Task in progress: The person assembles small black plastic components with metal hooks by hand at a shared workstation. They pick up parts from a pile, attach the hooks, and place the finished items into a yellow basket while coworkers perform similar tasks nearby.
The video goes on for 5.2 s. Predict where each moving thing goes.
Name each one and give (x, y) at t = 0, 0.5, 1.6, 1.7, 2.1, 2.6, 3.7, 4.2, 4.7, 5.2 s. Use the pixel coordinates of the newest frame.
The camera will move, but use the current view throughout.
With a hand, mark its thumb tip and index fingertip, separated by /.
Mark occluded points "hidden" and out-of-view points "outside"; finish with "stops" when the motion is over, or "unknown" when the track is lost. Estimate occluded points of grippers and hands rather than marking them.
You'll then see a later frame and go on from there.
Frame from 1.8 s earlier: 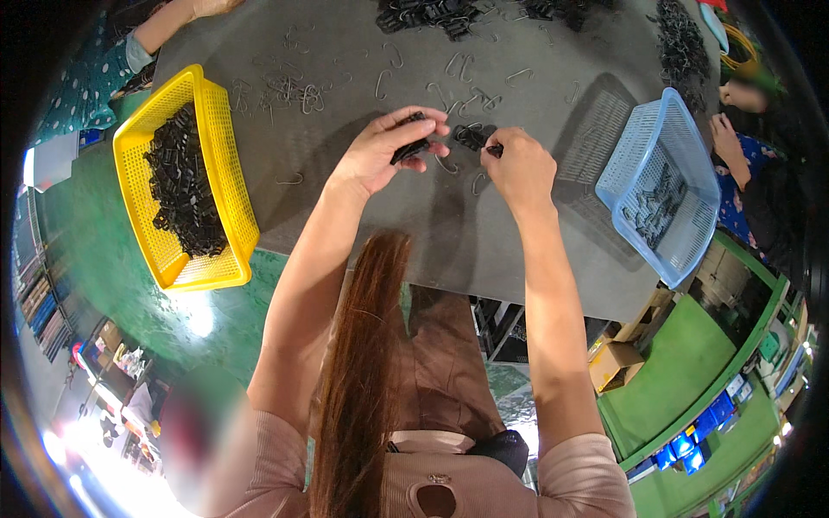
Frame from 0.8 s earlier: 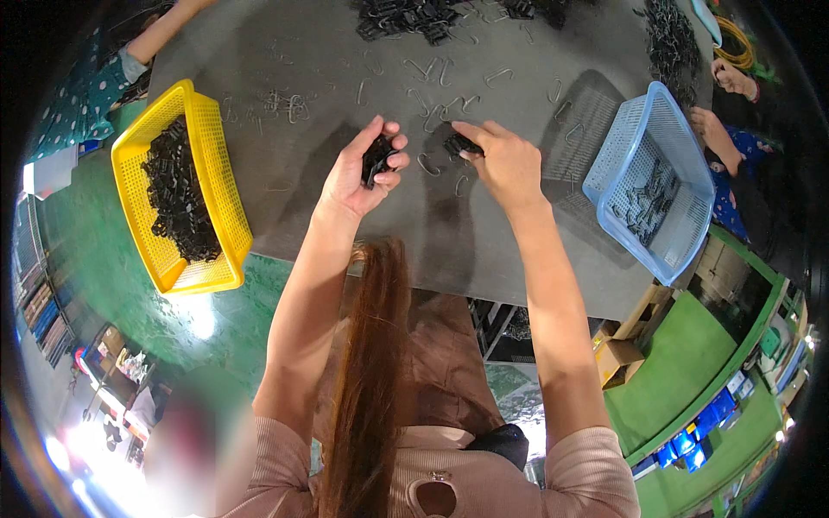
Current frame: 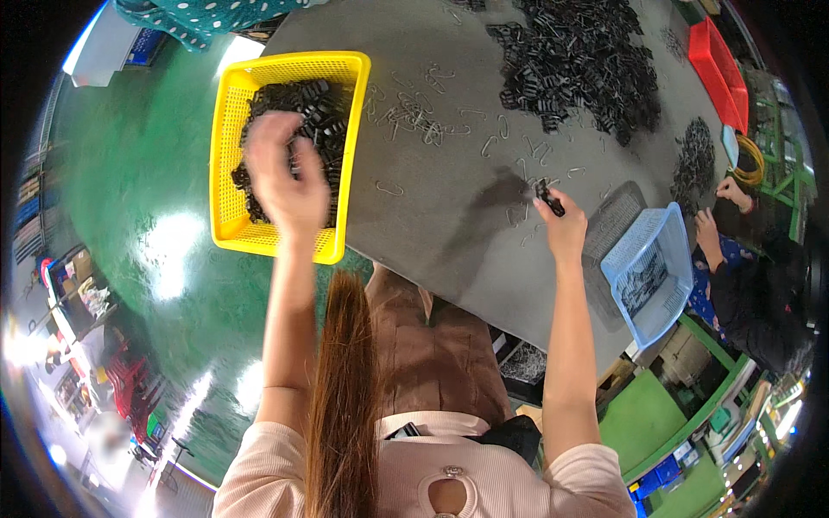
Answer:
yellow plastic basket: (288, 155) (288, 155) (288, 155) (288, 155) (288, 155) (288, 155) (288, 155) (282, 151) (319, 134) (307, 140)
bunch of loose metal hooks: (414, 117) (403, 122) (507, 203) (507, 203) (507, 203) (527, 231) hidden hidden hidden hidden
left hand: (304, 145)/(298, 123) (413, 127)/(383, 100) (444, 91)/(435, 62) (488, 134)/(487, 101) (412, 186)/(401, 158) (533, 203)/(547, 181) (438, 172)/(445, 155) (341, 207)/(321, 192) (391, 144)/(349, 125) (279, 211)/(263, 210)
right hand: (531, 199)/(544, 185) (306, 132)/(312, 98) (573, 157)/(590, 142) (568, 150)/(584, 134) (563, 240)/(582, 225) (537, 202)/(554, 181) (556, 345)/(573, 339) (567, 356)/(584, 344) (583, 311)/(591, 290) (488, 253)/(477, 244)

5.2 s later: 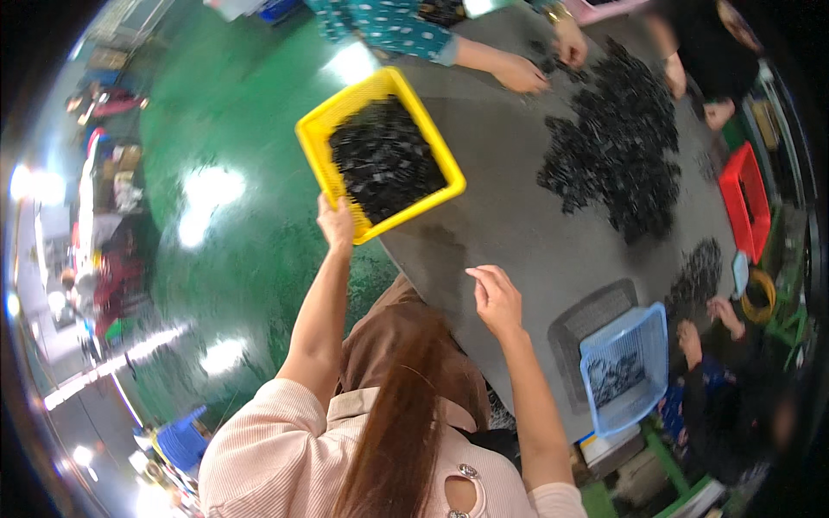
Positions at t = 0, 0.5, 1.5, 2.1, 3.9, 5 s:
yellow plastic basket: (381, 155) (356, 155) stops
left hand: (339, 195)/(327, 190) (521, 179)/(530, 167) (526, 179)/(538, 167) (542, 227)/(550, 218) (548, 184)/(548, 183) (526, 181)/(529, 177)
right hand: (482, 283)/(475, 273) (556, 233)/(575, 224) (602, 269)/(606, 262) (567, 233)/(573, 239) (583, 251)/(586, 250) (557, 260)/(561, 260)

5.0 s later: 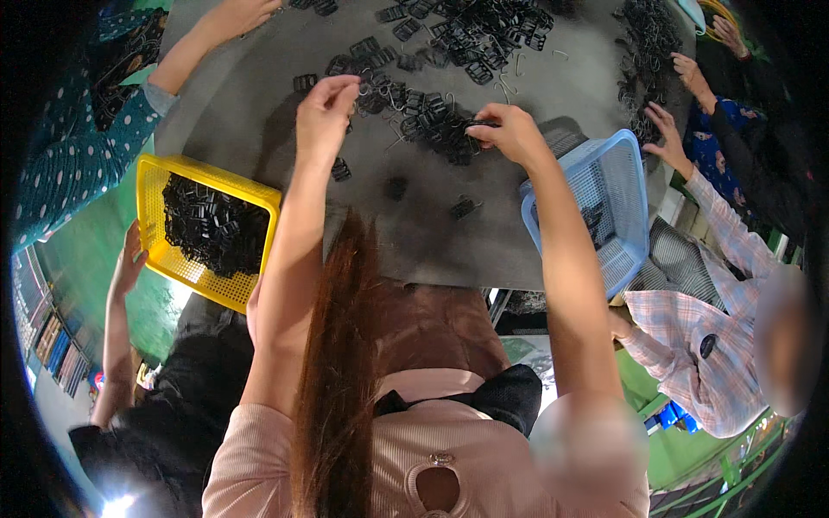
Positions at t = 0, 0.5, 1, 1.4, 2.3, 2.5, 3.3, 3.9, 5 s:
handful of black plastic buckles: hidden hidden (476, 171) (476, 161) (539, 142) (506, 135) (435, 189) (467, 192) (449, 153)
handful of black plastic buckles: hidden hidden hidden hidden hidden (419, 171) (406, 204) (397, 192) (387, 188)
left hand: (355, 90)/(356, 82) (425, 131)/(433, 109) (413, 145)/(408, 144) (403, 175)/(402, 181) (451, 169)/(453, 156) (420, 162)/(417, 142) (407, 198)/(413, 179) (400, 184)/(399, 163) (403, 184)/(378, 169)
right hand: (473, 131)/(479, 124) (455, 157)/(470, 141) (455, 157)/(475, 163) (462, 159)/(461, 152) (539, 118)/(517, 109) (486, 133)/(498, 123) (427, 194)/(418, 176) (449, 184)/(450, 173) (439, 154)/(454, 141)

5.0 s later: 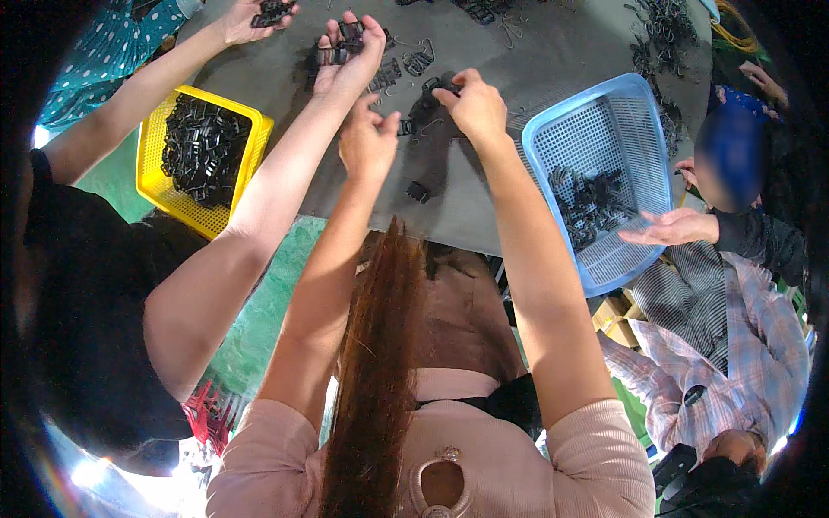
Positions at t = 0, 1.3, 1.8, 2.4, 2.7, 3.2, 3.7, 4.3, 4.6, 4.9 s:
handful of black plastic buckles: hidden hidden hidden (348, 118) (361, 123) (380, 99) (379, 81) (385, 104) (382, 115) (371, 164)
left hand: (401, 119)/(376, 104) (191, 139)/(184, 131) (367, 119)/(360, 104) (335, 105)/(331, 96) (360, 96)/(366, 102) (381, 85)/(387, 85) (384, 76)/(383, 66) (369, 83)/(397, 81) (353, 87)/(386, 95) (398, 162)/(393, 153)
right hand: (442, 92)/(459, 83) (175, 106)/(186, 83) (407, 127)/(406, 115) (380, 114)/(379, 97) (399, 108)/(402, 96) (386, 34)/(411, 28) (450, 43)/(450, 38) (477, 67)/(480, 64) (428, 97)/(435, 83) (406, 124)/(406, 109)

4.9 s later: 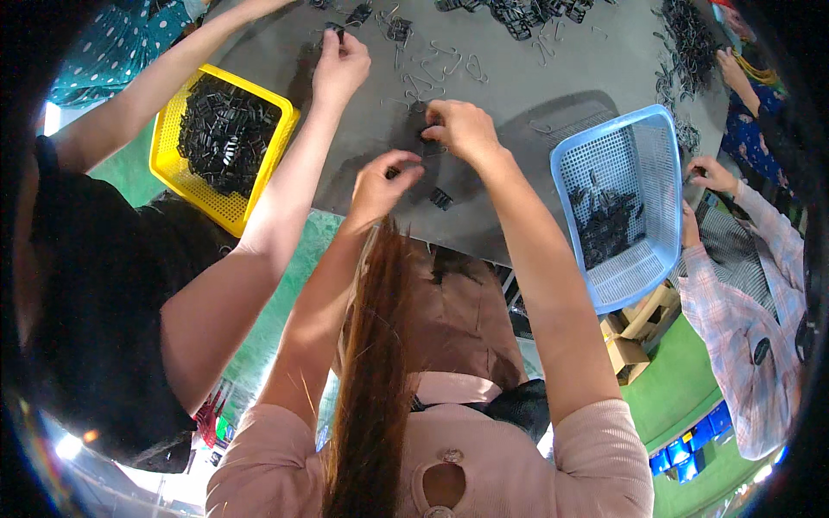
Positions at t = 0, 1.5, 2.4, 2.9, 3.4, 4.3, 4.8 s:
tangled clump of buckles and hooks: hidden hidden outside outside (503, 12) (498, 46) (476, 49)
left hand: (420, 171)/(415, 162) (359, 72)/(350, 56) (459, 54)/(455, 35) outside outside (466, 30)/(462, 14) (436, 47)/(437, 32)
right hand: (429, 134)/(431, 119) (484, 60)/(488, 40) (502, 78)/(509, 56) outside (564, 28)/(564, 22) (536, 47)/(535, 47) (520, 4)/(526, 11)

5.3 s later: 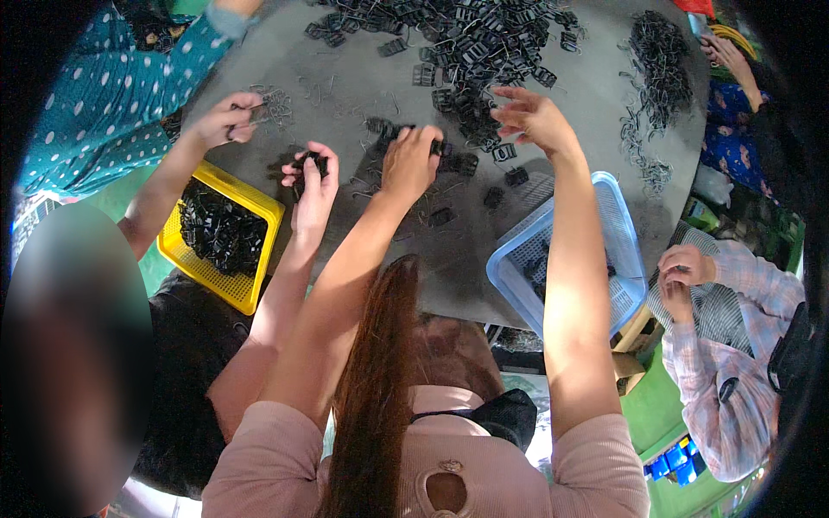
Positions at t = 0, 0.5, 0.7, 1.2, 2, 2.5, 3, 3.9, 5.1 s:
tangled clump of buckles and hooks: (434, 153) (414, 181) (417, 196) (417, 196) hidden hidden hidden hidden hidden
handful of black plastic buckles: hidden hidden hidden hidden hidden hidden (541, 126) (558, 134) (506, 198)
handful of black plastic buckles: hidden hidden hidden hidden hidden hidden hidden (441, 152) (397, 204)
left hand: (435, 160)/(438, 136) (391, 155)/(389, 138) (395, 162)/(387, 140) (439, 147)/(428, 151) (468, 83)/(473, 95) (443, 85)/(439, 82) (474, 137)/(474, 123) (450, 156)/(443, 148) (406, 196)/(417, 185)
right hand: (490, 110)/(493, 102) (456, 134)/(466, 126) (487, 127)/(497, 113) (504, 119)/(506, 107) (493, 116)/(494, 105) (489, 111)/(496, 111) (550, 115)/(538, 107) (545, 117)/(538, 116) (498, 177)/(480, 166)

